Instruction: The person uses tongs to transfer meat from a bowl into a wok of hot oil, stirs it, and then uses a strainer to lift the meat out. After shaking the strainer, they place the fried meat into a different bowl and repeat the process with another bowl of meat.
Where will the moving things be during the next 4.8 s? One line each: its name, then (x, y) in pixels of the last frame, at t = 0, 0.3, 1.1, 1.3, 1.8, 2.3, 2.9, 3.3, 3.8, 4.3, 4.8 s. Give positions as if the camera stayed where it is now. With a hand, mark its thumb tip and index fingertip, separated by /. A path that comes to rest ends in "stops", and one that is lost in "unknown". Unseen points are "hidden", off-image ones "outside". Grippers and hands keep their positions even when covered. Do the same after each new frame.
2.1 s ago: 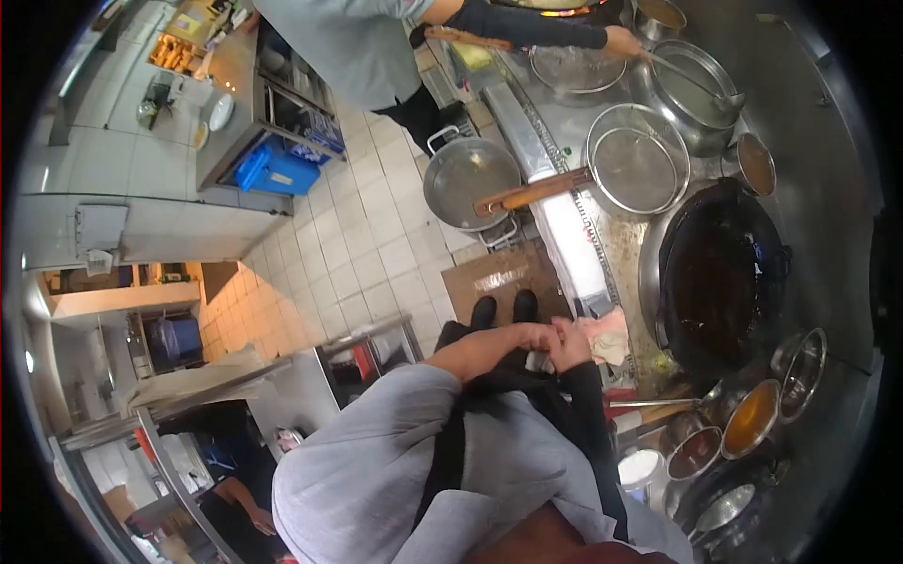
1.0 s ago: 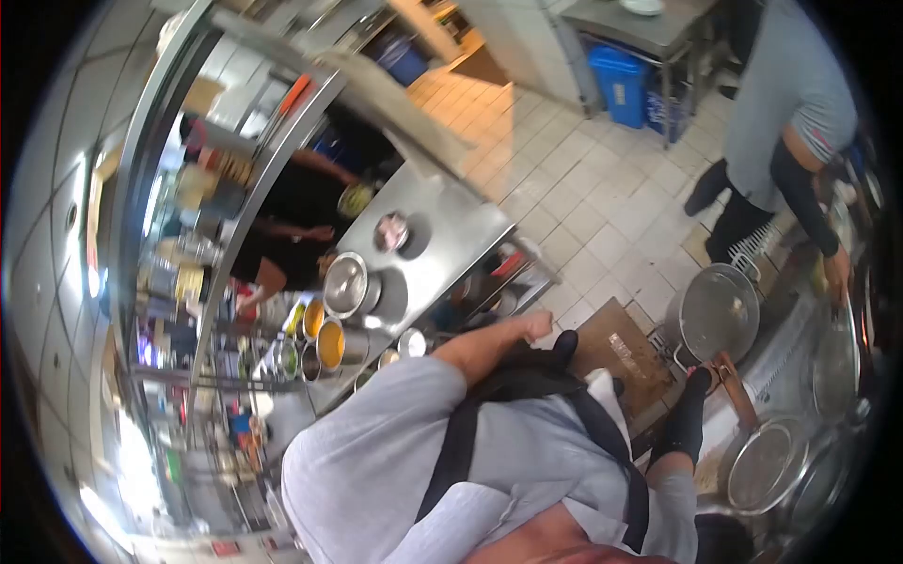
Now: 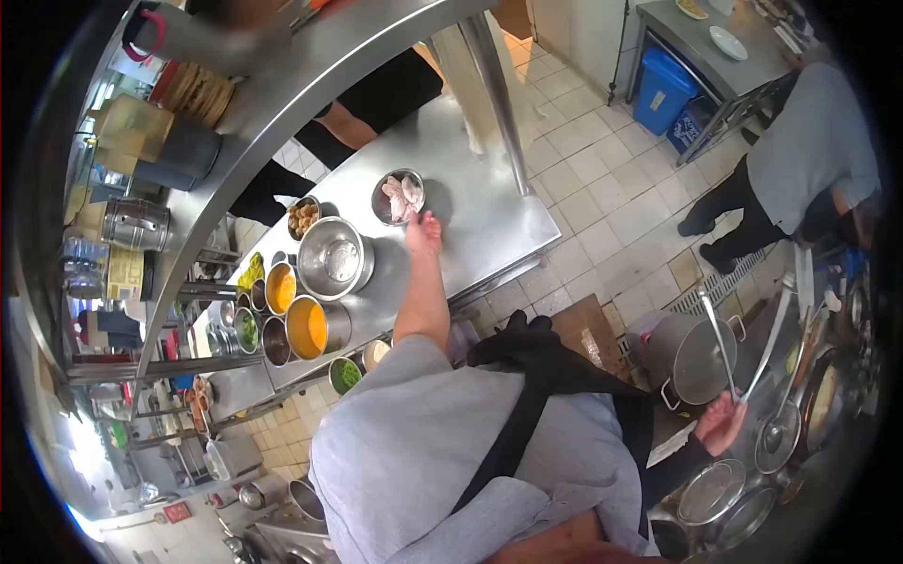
small steel bowl: (398, 197) (407, 206) (730, 361) (736, 437) (701, 516) (683, 532) (677, 534) (676, 533) (672, 540) (673, 534) (677, 533)
metal tongs: (744, 345) (695, 330) (735, 458) (715, 514) (669, 560) outside (669, 559) outside outside outside outside
batch of floured meat pieces: (402, 196) (413, 206) (731, 364) (737, 440) (700, 519) (683, 533) (675, 534) (674, 535) (669, 542) (672, 535) (675, 534)
left hand: (414, 213)/(418, 215) (411, 225)/(410, 221) (710, 345)/(704, 340) (731, 415)/(728, 409) (706, 497)/(706, 493) (690, 514)/(693, 509) (680, 519)/(684, 515) (680, 519)/(683, 513) (675, 525)/(679, 520) (677, 519)/(682, 514) (682, 518)/(685, 512)
right hand: (734, 404)/(730, 389) (712, 351)/(701, 322) (710, 501)/(733, 489) (689, 547)/(708, 540) outside outside outside outside outside outside outside

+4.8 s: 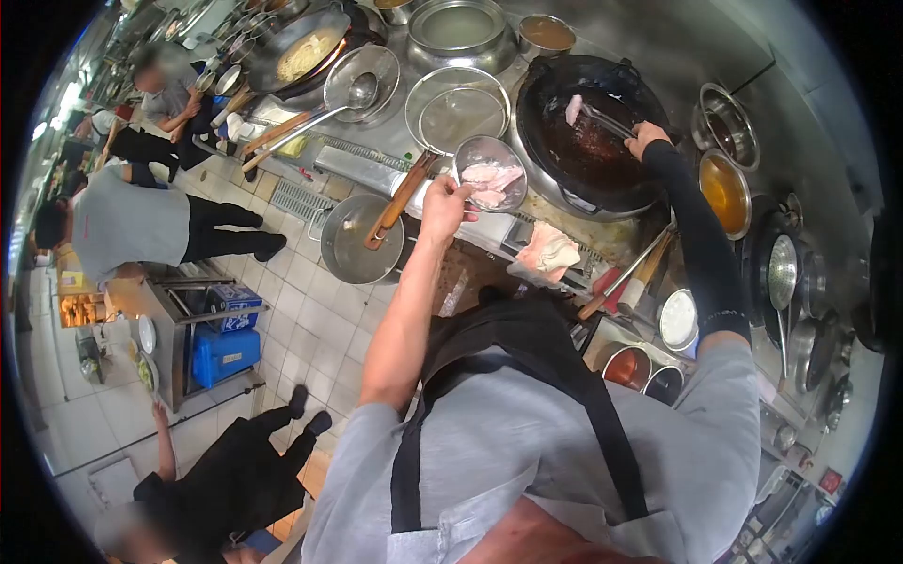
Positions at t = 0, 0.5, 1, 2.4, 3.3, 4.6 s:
small steel bowl: (490, 173) (489, 168) (488, 171) (509, 169) (496, 175) (495, 176)
metal tongs: (608, 123) (549, 173) (598, 148) (633, 153) (602, 132) (643, 149)
batch of floured meat pieces: (490, 182) (491, 175) (489, 181) (507, 179) (498, 186) (596, 134)
right hand: (636, 141)/(640, 133) (606, 185)/(598, 167) (645, 170)/(643, 156) (663, 181)/(667, 169) (629, 148)/(635, 138) (671, 171)/(675, 163)

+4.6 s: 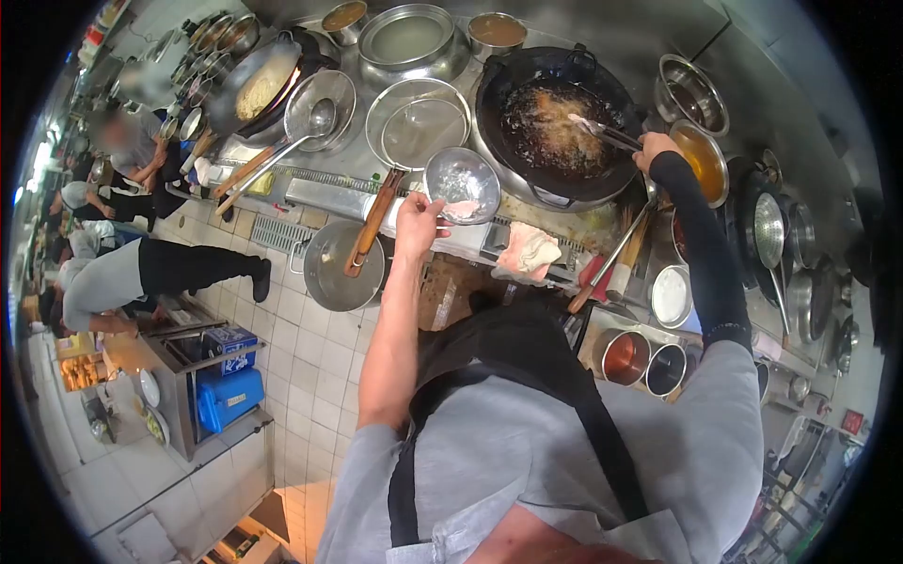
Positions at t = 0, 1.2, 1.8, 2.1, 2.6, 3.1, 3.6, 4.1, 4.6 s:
small steel bowl: (461, 186) (442, 191) (336, 353) (337, 488) (426, 554) hidden hidden hidden hidden
metal tongs: (608, 134) (572, 144) (449, 156) (297, 260) (292, 324) (381, 114) (395, 46) hidden hidden
left hand: (442, 200)/(434, 204) (423, 211)/(416, 219) (334, 391)/(334, 394) (360, 505)/(363, 505) (414, 539)/(416, 524) (381, 397)/(382, 396) (363, 394)/(365, 394) (374, 410)/(377, 409) (367, 421)/(370, 421)
right hand: (639, 152)/(643, 143) (610, 158)/(610, 147) (482, 191)/(480, 180) (345, 280)/(341, 262) (328, 340)/(325, 323) (376, 137)/(387, 129) (404, 60)/(412, 57) (358, 178)/(372, 174) (320, 260)/(326, 268)

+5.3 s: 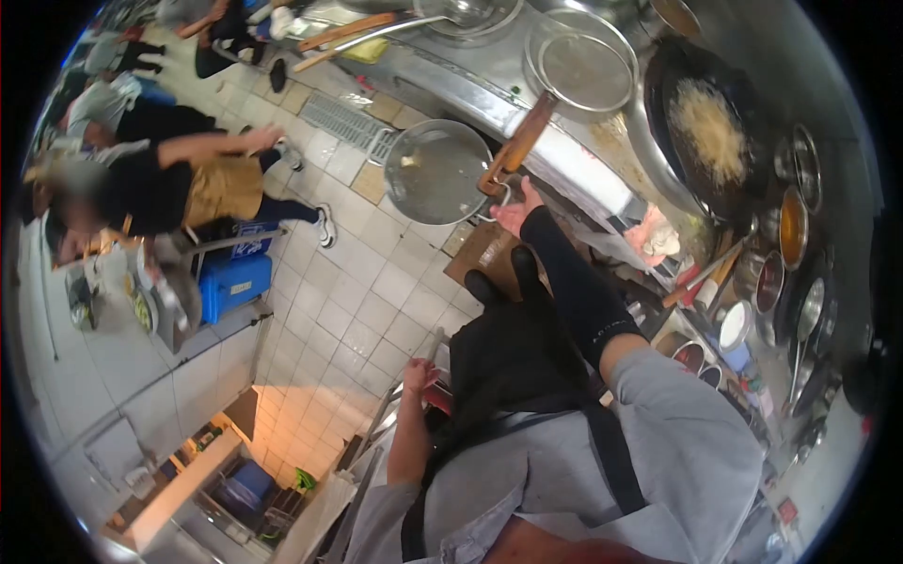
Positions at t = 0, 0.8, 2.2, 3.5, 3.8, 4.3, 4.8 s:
white towel: hidden hidden hidden (621, 262) (618, 269) (629, 259) (600, 268)
left hand: (427, 358)/(428, 358) (468, 335)/(476, 336) (462, 338)/(472, 337) (609, 281)/(606, 284) (603, 264)/(595, 247) (615, 274)/(614, 269) (620, 284)/(617, 276)

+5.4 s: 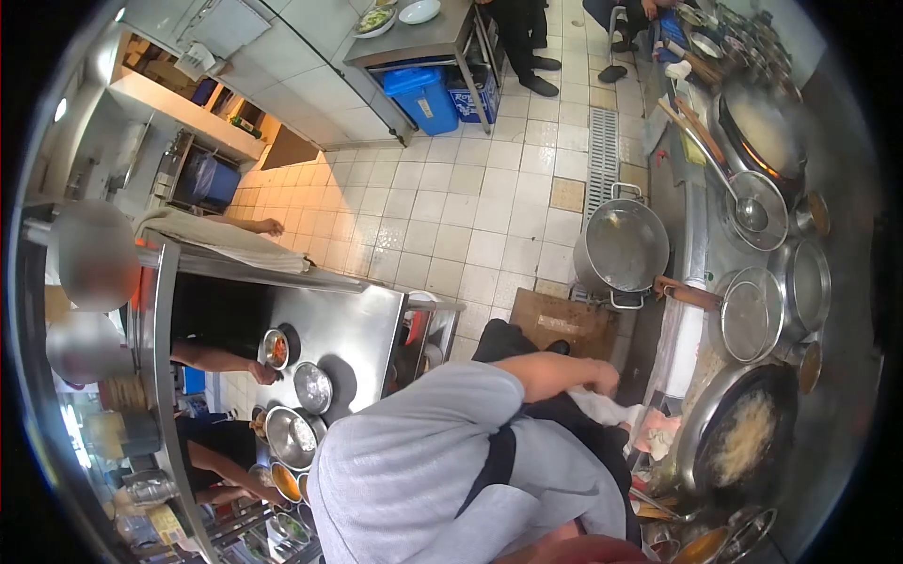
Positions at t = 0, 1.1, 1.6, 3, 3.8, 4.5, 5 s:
small mesh strainer with wooden handle: (746, 320) (746, 320) (746, 320) (749, 313) (745, 500) (734, 448) (760, 456)
white towel: (604, 409) (625, 420) stops
left hand: (596, 391)/(596, 388) (419, 283)/(414, 279) stops
right hand: (624, 411)/(619, 405) (603, 429)/(599, 428) (602, 416)/(597, 417) (693, 335)/(689, 336) (678, 521)/(686, 527) (668, 509)/(672, 503) (696, 492)/(703, 495)

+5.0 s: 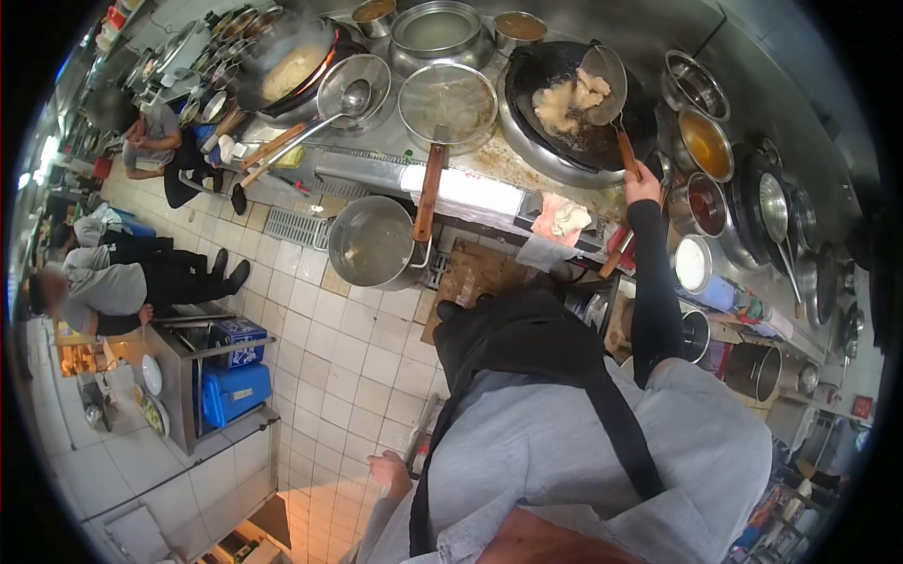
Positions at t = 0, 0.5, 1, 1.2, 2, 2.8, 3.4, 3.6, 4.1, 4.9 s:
small mesh strainer with wooden handle: (602, 85) (575, 70) (597, 86) (638, 98) (606, 119) (629, 111) (636, 89) (652, 101) (606, 129) (647, 101)
right hand: (627, 172)/(633, 161) (624, 164)/(632, 146) (636, 189)/(644, 167) (658, 191)/(668, 174) (634, 210)/(633, 206) (643, 196)/(644, 189) (647, 177)/(657, 166) (647, 190)/(658, 180) (637, 217)/(634, 212) (652, 196)/(663, 186)

